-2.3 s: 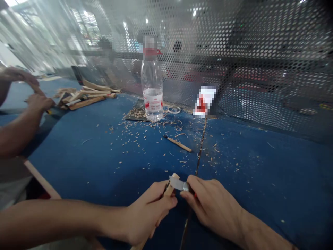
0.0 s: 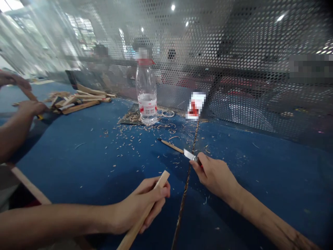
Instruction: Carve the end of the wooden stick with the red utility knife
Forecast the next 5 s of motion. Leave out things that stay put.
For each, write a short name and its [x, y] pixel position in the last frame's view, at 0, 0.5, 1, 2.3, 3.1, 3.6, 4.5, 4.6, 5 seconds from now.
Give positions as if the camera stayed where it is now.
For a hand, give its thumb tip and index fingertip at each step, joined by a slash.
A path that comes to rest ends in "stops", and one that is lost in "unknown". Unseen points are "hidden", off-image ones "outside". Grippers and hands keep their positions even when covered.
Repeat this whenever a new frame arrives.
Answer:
red utility knife: [202, 163] [187, 190] [192, 182] [190, 186] [208, 167] stops
left hand: [173, 189]/[169, 195] [173, 190]/[170, 196] [173, 187]/[172, 191] [175, 191]/[166, 200] [172, 182]/[169, 194] [173, 191]/[169, 186] [174, 192]/[182, 183] [174, 196]/[181, 185] [178, 196]/[181, 189]
right hand: [191, 161]/[196, 167] [172, 191]/[179, 196] [177, 181]/[183, 185] [176, 183]/[184, 186] [196, 162]/[206, 168] stops

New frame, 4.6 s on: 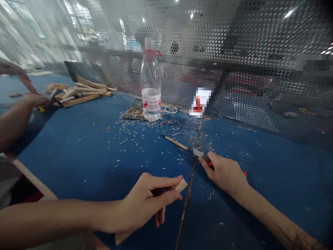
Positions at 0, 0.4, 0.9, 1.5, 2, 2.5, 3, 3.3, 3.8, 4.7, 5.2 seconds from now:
flat wooden stick with dark markings: [152, 210] [152, 208] [151, 198] [150, 197] [151, 197] [150, 198] [149, 199] [149, 198] [148, 197] [149, 197] [147, 201]
red utility knife: [212, 164] [211, 164] [207, 171] [207, 174] [197, 184] [202, 168] [197, 179] [193, 179] stops
left hand: [181, 192]/[187, 182] [185, 192]/[186, 185] [183, 174]/[179, 173] [177, 170]/[178, 166] [179, 171]/[177, 173] [179, 170]/[179, 175] [178, 167]/[177, 170] [183, 177]/[175, 171] [180, 176]/[173, 168] [181, 172]/[175, 170] [181, 173]/[174, 172]
right hand: [200, 159]/[208, 165] [200, 159]/[207, 165] [196, 164]/[197, 167] [195, 172]/[194, 175] [189, 180]/[191, 188] [197, 166]/[198, 169] [190, 174]/[191, 179] [186, 175]/[189, 179] [185, 171]/[189, 174] [183, 174]/[187, 180] [183, 174]/[188, 180]

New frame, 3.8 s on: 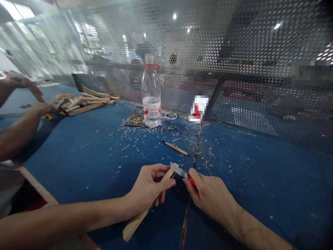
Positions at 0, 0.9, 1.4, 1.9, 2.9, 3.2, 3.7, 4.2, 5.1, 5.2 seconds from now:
flat wooden stick with dark markings: [149, 203] [150, 202] [148, 207] [150, 208] [151, 206] [151, 207] [150, 213] [149, 213] [150, 216] [149, 214]
red utility knife: [193, 182] [193, 183] [193, 183] [200, 173] [195, 181] [194, 180] [197, 185] stops
left hand: [181, 181]/[174, 173] [181, 176]/[175, 175] [181, 177]/[174, 177] [179, 181]/[174, 177] [178, 180]/[172, 175] [178, 180]/[171, 175] [179, 186]/[174, 180] [178, 185]/[172, 180] [180, 183]/[174, 183] [180, 183]/[173, 183]
right hand: [186, 176]/[190, 179] [183, 179]/[188, 185] [184, 179]/[189, 185] [192, 170]/[196, 174] [186, 178]/[190, 179] [185, 177]/[190, 178] [189, 178]/[192, 185] [186, 183]/[189, 186] [188, 182]/[191, 190] [187, 184]/[190, 192]

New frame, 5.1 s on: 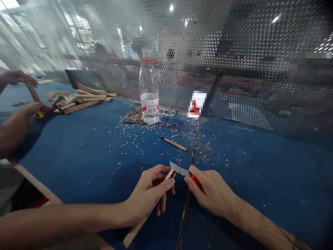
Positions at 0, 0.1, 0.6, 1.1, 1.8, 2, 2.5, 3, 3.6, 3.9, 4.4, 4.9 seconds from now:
red utility knife: [195, 179] [194, 179] [192, 182] [195, 177] [189, 186] [192, 182] [203, 167] [190, 186] [194, 176] [199, 173] [189, 187] [190, 184]
left hand: [178, 176]/[173, 176] [178, 176]/[172, 177] [178, 174]/[171, 177] [176, 178]/[170, 178] [178, 177]/[170, 182] [177, 176]/[171, 182] [177, 179]/[171, 187] [175, 174]/[169, 188] [174, 175]/[171, 188] [176, 179]/[170, 189] [177, 176]/[169, 192] [176, 176]/[167, 195]
right hand: [187, 176]/[189, 183] [185, 177]/[189, 184] [183, 179]/[187, 184] [188, 172]/[191, 178] [181, 183]/[187, 190] [184, 179]/[188, 184] [193, 164]/[197, 171] [181, 182]/[187, 189] [189, 171]/[193, 174] [193, 169]/[195, 175] [181, 184]/[186, 191] [182, 181]/[186, 183]

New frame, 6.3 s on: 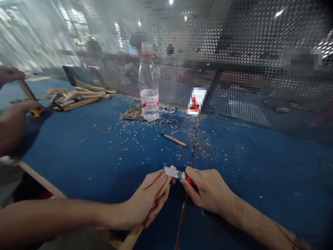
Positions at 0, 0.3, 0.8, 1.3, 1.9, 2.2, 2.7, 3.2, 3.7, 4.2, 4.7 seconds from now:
red utility knife: [190, 180] [203, 163] [189, 184] [191, 179] [204, 164] [190, 183] [188, 181] [192, 172] [189, 183] [208, 158] [204, 157]
left hand: [173, 169]/[172, 182] [174, 169]/[175, 182] [173, 170]/[171, 182] [172, 168]/[171, 183] [180, 180]/[175, 181] [183, 184]/[173, 185] [181, 180]/[164, 194] [178, 180]/[168, 188] [178, 178]/[166, 188] [173, 179]/[168, 188] [172, 172]/[173, 185]
right hand: [181, 179]/[185, 181] [193, 161]/[197, 167] [179, 181]/[185, 188] [182, 177]/[186, 178] [197, 160]/[199, 166] [181, 181]/[186, 188] [180, 178]/[185, 181] [186, 167]/[191, 171] [181, 177]/[184, 184] [198, 155]/[203, 159] [199, 155]/[204, 159]

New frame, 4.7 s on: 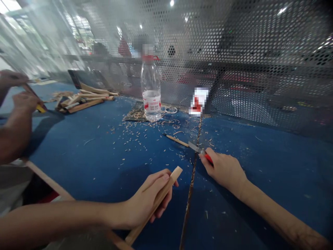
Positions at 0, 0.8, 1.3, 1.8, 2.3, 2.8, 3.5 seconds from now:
flat wooden stick with dark markings: [155, 205] [152, 207] [152, 212] [147, 210] [148, 214] [150, 220] [146, 222]
left hand: [175, 173]/[176, 186] [173, 173]/[177, 181] [177, 189]/[181, 188] [175, 169]/[172, 187] [177, 187]/[178, 190] [184, 198]/[183, 197] [177, 204]/[170, 208]

